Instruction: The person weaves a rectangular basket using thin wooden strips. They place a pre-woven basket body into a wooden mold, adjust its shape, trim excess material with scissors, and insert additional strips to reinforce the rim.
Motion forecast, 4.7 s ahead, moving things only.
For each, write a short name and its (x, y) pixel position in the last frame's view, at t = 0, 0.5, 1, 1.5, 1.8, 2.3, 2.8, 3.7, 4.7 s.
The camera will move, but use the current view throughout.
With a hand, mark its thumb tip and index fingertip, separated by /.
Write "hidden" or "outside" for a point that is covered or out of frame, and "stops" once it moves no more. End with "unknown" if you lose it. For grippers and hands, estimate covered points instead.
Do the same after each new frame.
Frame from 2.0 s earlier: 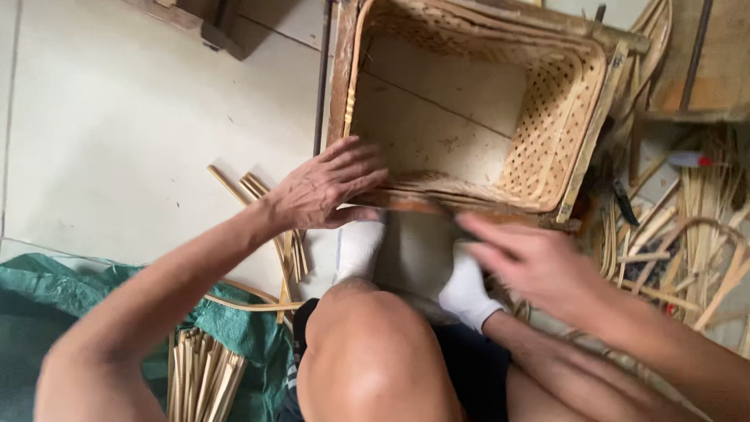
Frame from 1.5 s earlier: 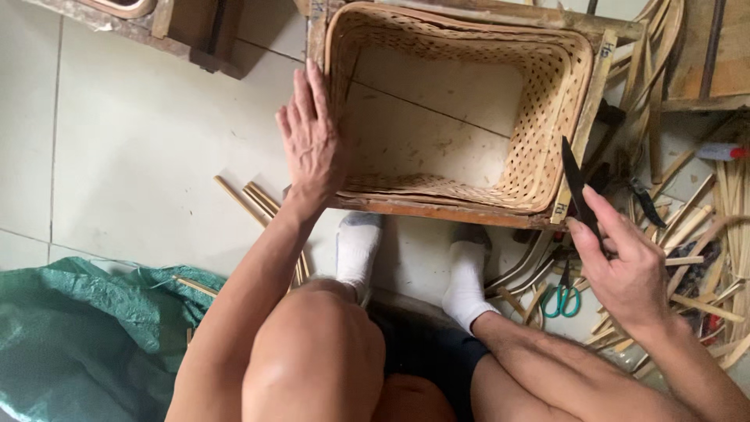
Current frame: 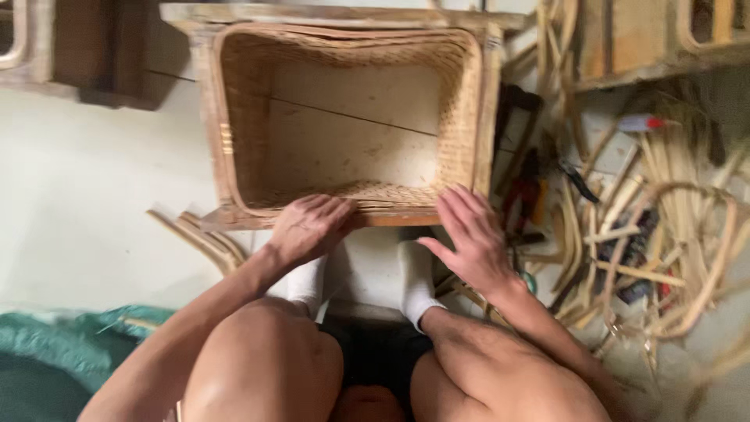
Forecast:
wooden mold with woven basket: (348, 120) (348, 111) (364, 118) (352, 87) (368, 47) (394, 47) (385, 62) (373, 115) (382, 125)
left hand: (358, 221)/(352, 201) (360, 218)/(348, 200) (345, 56)/outside (270, 32)/(243, 24) (289, 5)/(261, 9) (344, 139)/(319, 140) (314, 153)/(321, 101) (336, 219)/(342, 197) (312, 226)/(306, 187)
right hand: (431, 239)/(445, 205) (416, 223)/(418, 195) (424, 236)/(413, 235) (422, 156)/(428, 168) (463, 66)/(476, 93) outside (356, 209)/(369, 159) (403, 226)/(396, 197) (445, 199)/(451, 171)

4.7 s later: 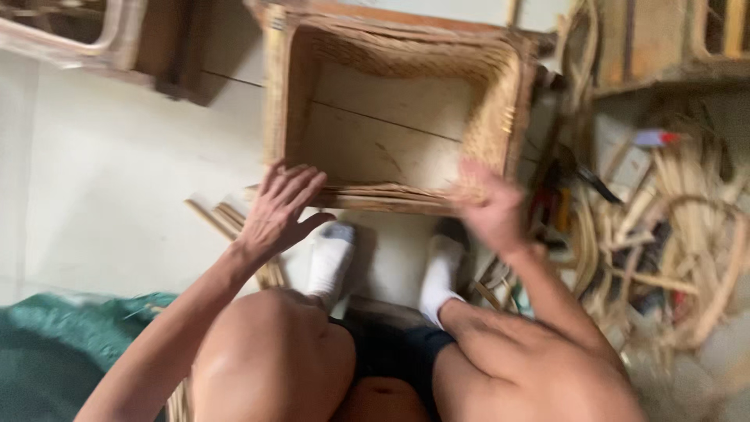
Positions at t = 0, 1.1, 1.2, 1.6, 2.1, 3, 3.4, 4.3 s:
wooden mold with woven basket: (398, 111) (392, 103) (392, 103) (392, 103) (392, 103) (381, 87) stops
dark-bladed knife: hidden (591, 289) (589, 289) (610, 300) (431, 209) (434, 198) (434, 205) (407, 203)
left hand: (326, 214)/(322, 175) (344, 208)/(344, 176) (345, 209)/(342, 175) (337, 210)/(336, 167) (328, 211)/(329, 160) (324, 205)/(328, 159) (328, 197)/(343, 165) (332, 197)/(344, 165)
right hand: (455, 189)/(461, 162) (560, 296)/(576, 294) (565, 298)/(578, 300) (598, 300)/(599, 309) (432, 228)/(414, 200) (440, 213)/(419, 182) (434, 212)/(411, 184) (413, 215)/(389, 187)

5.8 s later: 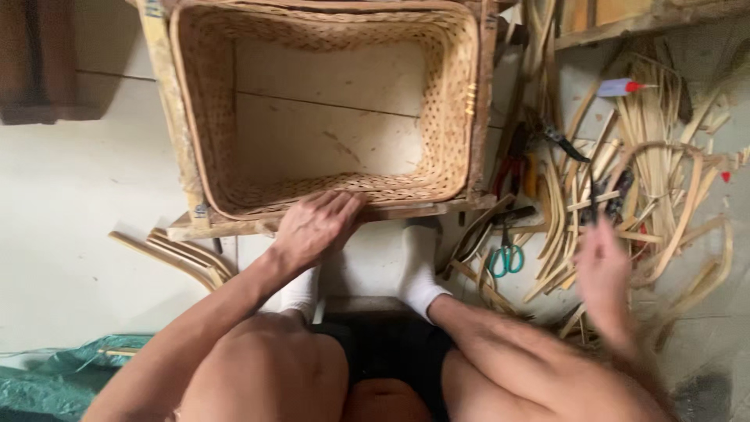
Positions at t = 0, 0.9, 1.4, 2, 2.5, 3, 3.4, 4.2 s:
wooden mold with woven basket: (328, 108) (344, 107) (333, 71) stops
rectangular bamboo rim hoop: hidden outside outside outside (385, 57) (342, 50) stops
left hand: (356, 221)/(357, 201) (355, 217)/(356, 199) outside outside (277, 172)/(271, 157) (264, 221)/(247, 173) (263, 197)/(262, 158) (265, 191)/(255, 164)
right hand: (586, 236)/(594, 216) (446, 141)/(487, 104) (490, 112)/(515, 85) (582, 84)/(581, 71) (509, 68)/(519, 24) (468, 54)/(477, 27) (470, 52)/(485, 70) (479, 19)/(480, 46)

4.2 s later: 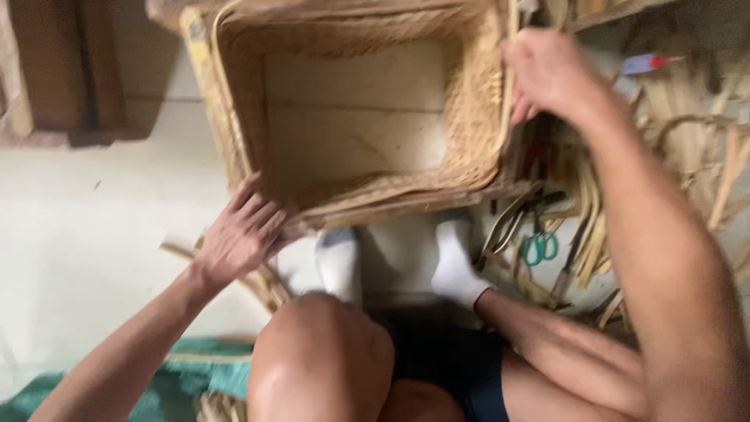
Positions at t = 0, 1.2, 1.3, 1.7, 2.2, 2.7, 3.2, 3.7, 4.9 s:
wooden mold with woven basket: (361, 103) (361, 103) (361, 103) (361, 103) (361, 103) (361, 103) (361, 103) (361, 103) (356, 123)
rectangular bamboo rim hoop: (366, 100) (359, 117) (360, 121) (356, 113) (380, 103) (386, 103) (384, 110) (375, 110) (359, 120)
left hand: (299, 233)/(289, 208) (302, 241)/(295, 217) (304, 244)/(296, 218) (299, 243)/(289, 216) (297, 237)/(291, 211) (243, 111)/(197, 39) (251, 128)/(188, 94) (224, 122)/(171, 59) (338, 38)/(336, 20)
right hand: (503, 47)/(505, 73) (492, 96)/(491, 113) (491, 98)/(489, 117) (489, 95)/(490, 111) (334, 16)/(350, 1) (332, 26)/(362, 35) (334, 24)/(357, 22) (311, 32)/(339, 40) (487, 82)/(494, 106)

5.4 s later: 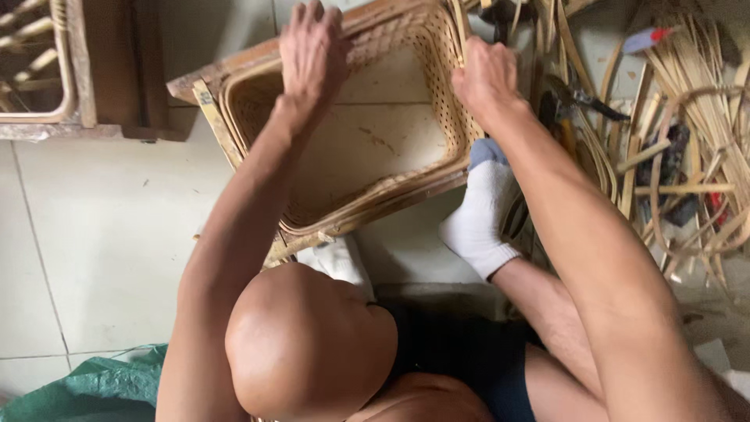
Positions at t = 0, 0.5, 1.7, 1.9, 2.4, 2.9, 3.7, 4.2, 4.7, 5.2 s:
wooden mold with woven basket: (349, 120) (346, 116) (346, 123) (346, 123) (346, 123) (340, 121) (347, 105) (347, 106) (370, 130) (359, 123)
rectangular bamboo rim hoop: (352, 117) (348, 117) (350, 122) (347, 125) (350, 131) (340, 124) (347, 106) (346, 113) (370, 129) (357, 120)
left hand: (343, 39)/(335, 24) (349, 35)/(345, 18) (356, 71)/(357, 57) (353, 66)/(352, 57) (359, 71)/(357, 63) (354, 68)/(353, 49) (353, 65)/(360, 39) (374, 64)/outside (382, 99)/(351, 25) (322, 193)/(304, 209)
right hand: (471, 70)/(471, 65) (473, 59)/(470, 62) (475, 58)/(481, 67) (470, 56)/(477, 57) (461, 64)/(469, 60) (423, 36)/(406, 48) outside/(430, 9) (484, 164)/(456, 135) (478, 191)/(474, 173) (469, 189)/(461, 165)

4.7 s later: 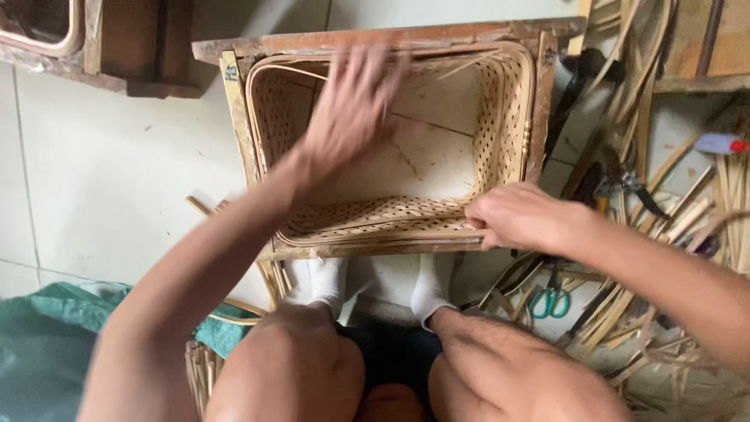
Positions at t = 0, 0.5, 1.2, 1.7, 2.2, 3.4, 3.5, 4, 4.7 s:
wooden mold with woven basket: (393, 143) (382, 134) (387, 132) (390, 142) (384, 128) (370, 130) (370, 131) (373, 136) (375, 138)
rectangular bamboo rim hoop: (393, 145) (381, 136) (382, 135) (386, 143) (381, 132) (370, 128) (370, 130) (372, 135) (375, 140)
left hand: (416, 130)/(404, 46) (325, 205)/(302, 214) (265, 232)/(257, 206) (256, 224)/(255, 209) (249, 222)/(249, 203) (414, 74)/(374, 5) (409, 75)/(375, 2) (416, 71)/(379, 2) (423, 71)/(382, 8)
right hand: (485, 246)/(487, 227) (477, 244)/(477, 215) (361, 248)/(374, 228) (246, 163)/(269, 162) (232, 167)/(261, 160) (368, 230)/(375, 219) (370, 231)/(376, 220) (371, 240)/(373, 226) (379, 242)/(386, 223)

